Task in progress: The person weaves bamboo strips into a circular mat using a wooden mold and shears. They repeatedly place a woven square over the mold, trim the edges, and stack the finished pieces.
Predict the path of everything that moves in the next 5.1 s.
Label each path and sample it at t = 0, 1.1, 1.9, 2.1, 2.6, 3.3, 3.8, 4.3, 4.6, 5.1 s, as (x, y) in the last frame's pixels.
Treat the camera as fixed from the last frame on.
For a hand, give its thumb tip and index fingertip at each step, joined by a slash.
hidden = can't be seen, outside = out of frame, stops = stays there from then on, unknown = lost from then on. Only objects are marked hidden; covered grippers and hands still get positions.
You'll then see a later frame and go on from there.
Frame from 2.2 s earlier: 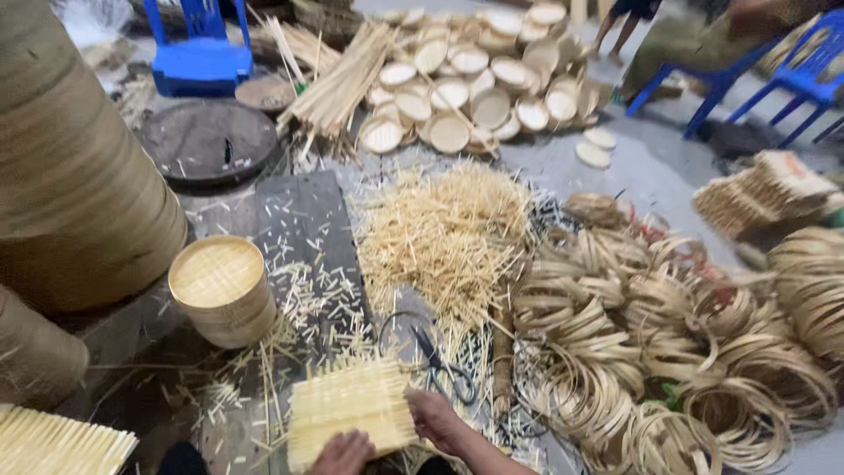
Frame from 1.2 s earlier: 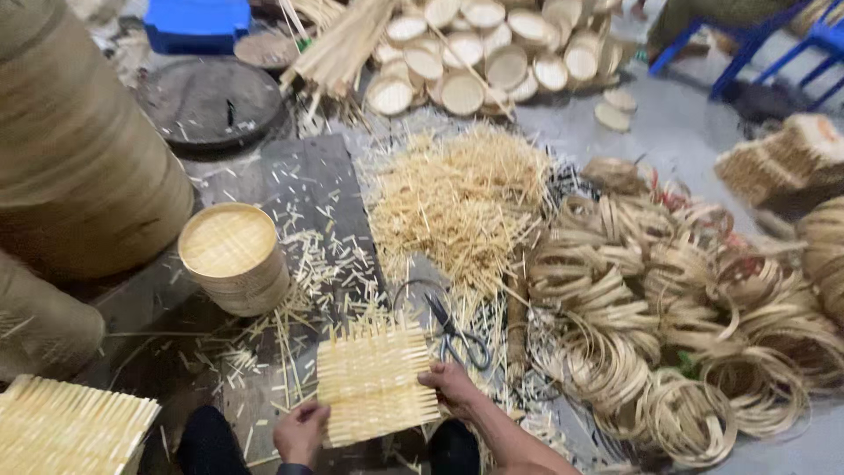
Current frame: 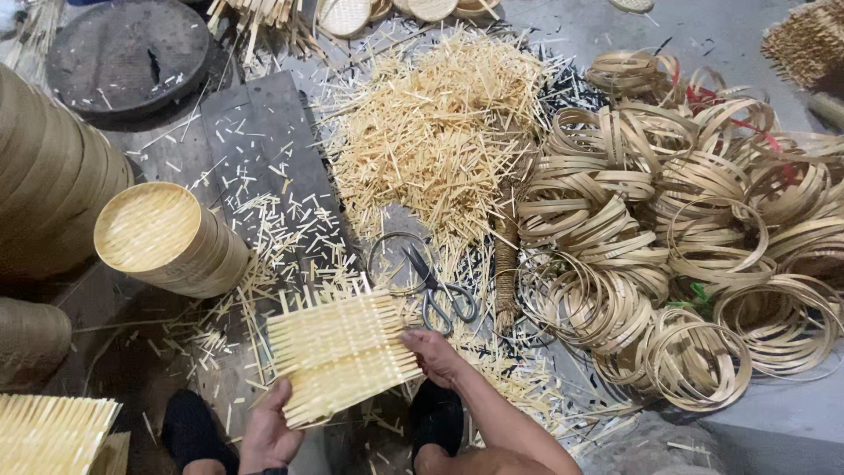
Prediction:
woven bamboo mat shaped into a round tray: hidden hidden (389, 356) (366, 342) (346, 351) (341, 361) (341, 367) (362, 360) stops
square woven bamboo mat: (343, 354) (357, 336) (340, 330) (62, 378) outside stops
thin bamboo ring: (398, 263) (398, 263) (398, 263) (398, 263) (398, 263) (398, 263) (398, 263) (392, 266) (444, 318) (420, 391)
left hand: (283, 381)/(299, 369) (314, 381)/(328, 370) (293, 389)/(299, 382) outside/(70, 452) (288, 400)/(267, 397) (301, 385)/(288, 375) (304, 393)/(292, 386) (267, 381)/(238, 381) (282, 337)/(281, 319) (352, 363)/(368, 366)
right hand: (402, 335)/(392, 340) (444, 354)/(401, 320) (403, 353)/(400, 346) (401, 365)/(399, 360) (406, 345)/(417, 340) (374, 349)/(379, 343) (380, 352)/(381, 346) (403, 292)/(406, 286) (419, 289)/(416, 297) (386, 353)/(386, 335)

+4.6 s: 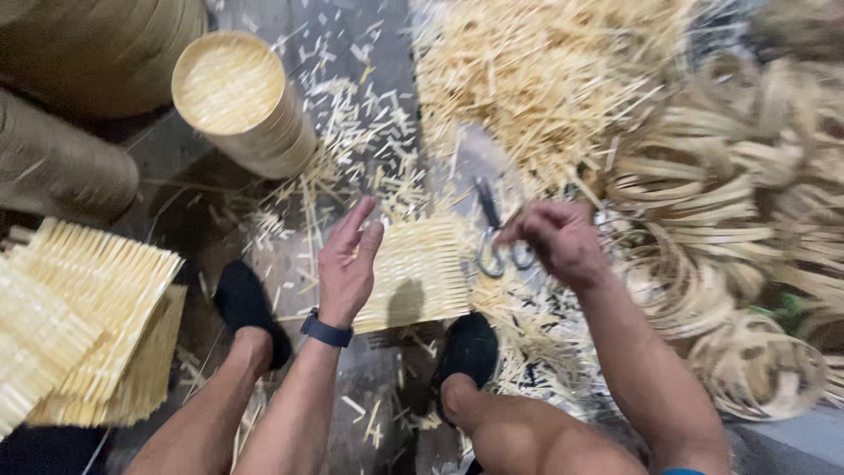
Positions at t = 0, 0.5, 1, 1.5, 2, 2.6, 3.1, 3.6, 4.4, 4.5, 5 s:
woven bamboo mat shaped into a round tray: (409, 274) (409, 274) (409, 274) (409, 274) (409, 274) (409, 274) (409, 274) (409, 274) (409, 274) (409, 274) (427, 264)
thin bamboo ring: (538, 257) (487, 295) (475, 328) (429, 246) (422, 273) (422, 254) (420, 264) (420, 263) (423, 257) (420, 257) (420, 266)
left hand: (367, 231)/(366, 211) (445, 280)/(458, 287) (421, 245)/(429, 305) (351, 225)/(384, 239) (371, 231)/(366, 259) (365, 254)/(360, 250) (374, 274)/(368, 272) (377, 276)/(370, 265) (386, 263)/(377, 258) (385, 264)/(375, 260) (394, 253)/(390, 246)
right hand: (521, 219)/(514, 226) (493, 283)/(500, 263) (439, 314)/(454, 306) (479, 223)/(468, 220) (471, 227)/(478, 261) (452, 243)/(458, 237) (450, 253)/(455, 247) (449, 253)/(455, 248) (462, 245)/(467, 241) (463, 245)/(467, 241) (457, 261)/(466, 273)

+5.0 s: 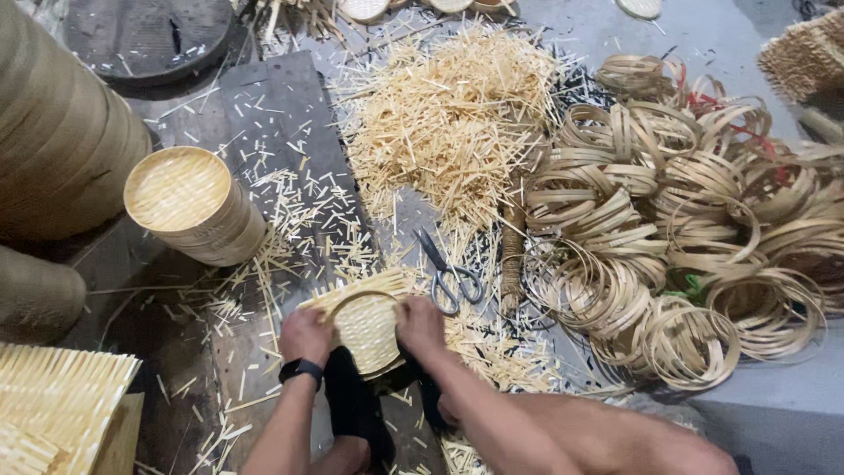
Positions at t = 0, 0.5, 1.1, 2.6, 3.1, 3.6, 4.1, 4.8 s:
woven bamboo mat shaped into a round tray: (365, 325) (375, 320) (372, 313) (362, 326) (362, 296) (384, 352) (352, 354) (348, 316)
thin bamboo ring: (365, 332) (372, 327) (372, 321) (362, 330) (365, 299) hidden hidden hidden
round wooden mold with block handle: hidden hidden hidden hidden hidden (383, 330) (358, 313) (364, 315)
left hand: (332, 322)/(327, 317) (353, 286)/(353, 284) (349, 281)/(351, 281) (326, 316)/(326, 325) (348, 297)/(332, 286) (382, 377)/(377, 361) (286, 348)/(275, 344) (382, 336)/(348, 298)
right hand: (392, 316)/(403, 325) (377, 358)/(383, 371) (374, 322)/(381, 333) (328, 288)/(347, 285) (409, 247)/(414, 241) (401, 342)/(399, 305) (356, 350)/(346, 300) (448, 304)/(462, 279)

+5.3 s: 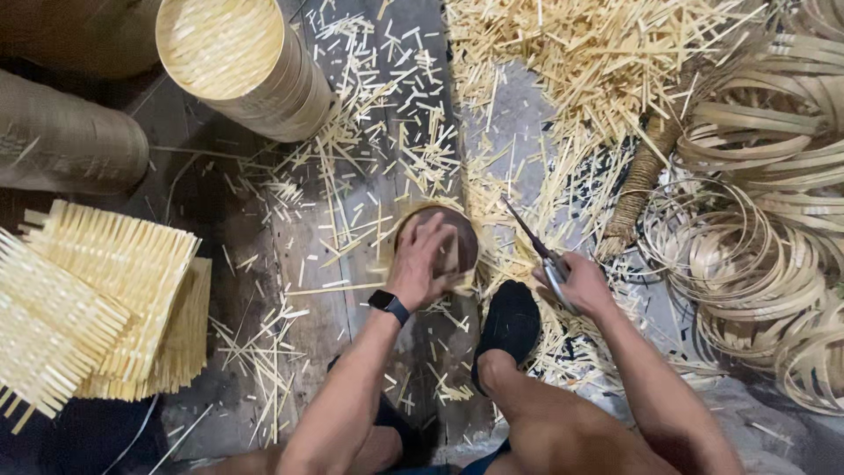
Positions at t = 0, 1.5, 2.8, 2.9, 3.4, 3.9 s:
woven bamboo mat shaped into a round tray: (425, 206) (411, 219) (436, 215) (438, 212) (421, 208) hidden
large metal shears: (543, 256) (500, 225) (493, 227) (495, 224) (495, 224) (504, 238)
left hand: (446, 279)/(443, 225) (452, 272)/(416, 221) (446, 274)/(422, 221) (444, 275)/(423, 220) (432, 277)/(433, 220) (455, 259)/(416, 223)
right hand: (537, 279)/(560, 272) (511, 235)/(536, 220) (499, 225)/(527, 215) (508, 229)/(534, 224) (510, 232)/(527, 216) (511, 254)/(537, 237)

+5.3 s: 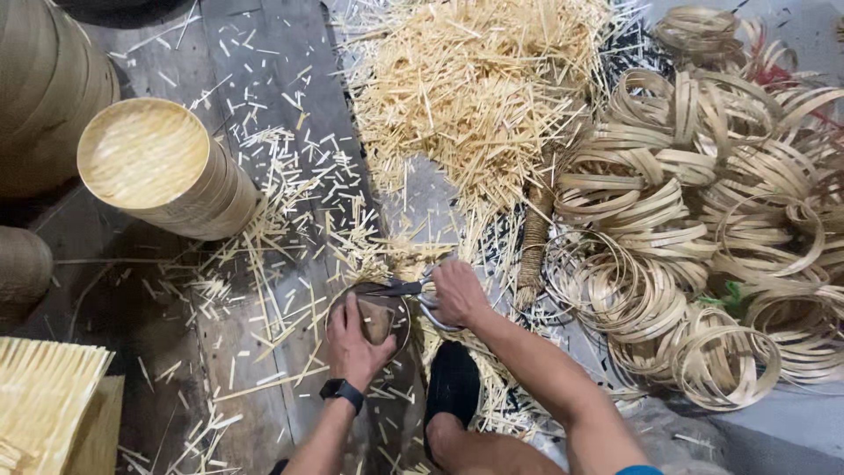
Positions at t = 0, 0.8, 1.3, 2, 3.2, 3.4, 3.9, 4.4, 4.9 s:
woven bamboo mat shaped into a round tray: hidden hidden hidden hidden hidden (366, 313) (343, 328) (337, 287) (128, 161)
thin bamboo ring: hidden hidden hidden hidden hidden hidden (343, 328) (337, 287) (128, 161)
large metal shears: (415, 290) (417, 297) (458, 265) (452, 272) stops
round wooden mold with block handle: (371, 319) (374, 328) (366, 327) (379, 333) (378, 330) (380, 329) (430, 314) (435, 327) (432, 330)
left hand: (388, 340)/(347, 294) (393, 354)/(370, 295) (340, 301)/(328, 294) (339, 319)/(333, 323) (352, 361)/(348, 368) (358, 341)/(343, 325) (302, 307)/(307, 322) (345, 334)/(348, 314) (156, 211)/(170, 210)
right hand: (442, 302)/(452, 282) (438, 305)/(447, 284) (452, 289)/(474, 268) (406, 317)/(411, 318) (405, 336)/(412, 318) (390, 336)/(401, 312) (448, 308)/(434, 297) (453, 319)/(442, 310) (451, 322)/(443, 311)

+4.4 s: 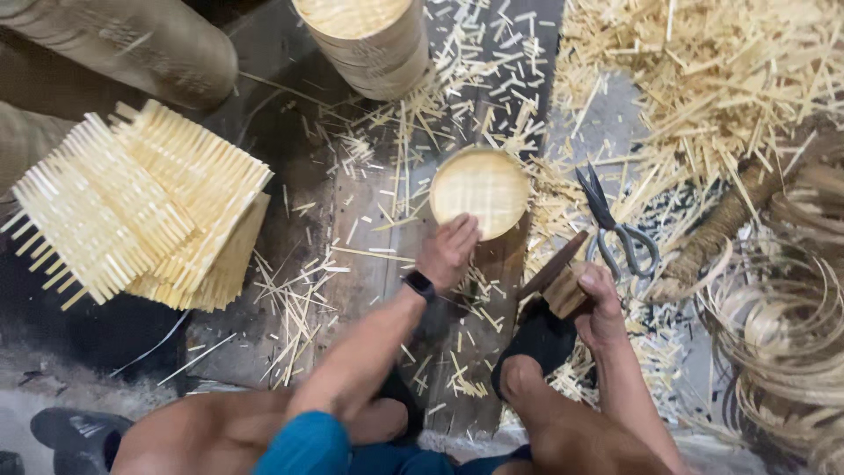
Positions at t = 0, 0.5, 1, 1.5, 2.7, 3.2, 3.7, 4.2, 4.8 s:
woven bamboo mat shaped into a round tray: (479, 193) outside outside stops
square woven bamboo mat: (100, 208) (100, 208) (100, 208) (100, 208) (484, 246) (462, 248) (485, 264) stops
thin bamboo ring: (479, 193) outside outside stops
thin bamboo ring: (705, 277) (705, 277) (705, 277) (705, 277) (705, 277) (705, 277) (708, 322) (571, 252) (490, 246)
round wooden mold with block handle: (561, 277) (553, 278) (513, 245) (465, 243) hidden hidden hidden hidden hidden
left hand: (466, 241)/(479, 224) (352, 39)/(364, 43) (470, 210)/(461, 206) (174, 178)/(120, 180) (442, 259)/(433, 237) (429, 249)/(410, 227) (465, 238)/(454, 212) (488, 222)/(503, 232) (432, 197)/(432, 222)
right hand: (587, 279)/(575, 264) (580, 280)/(572, 265) (554, 248)/(522, 233) (500, 250)/(495, 257) (522, 257)/(527, 242) (574, 262)/(604, 247) (718, 319)/(713, 312) (679, 232)/(646, 259) (570, 236)/(555, 245)

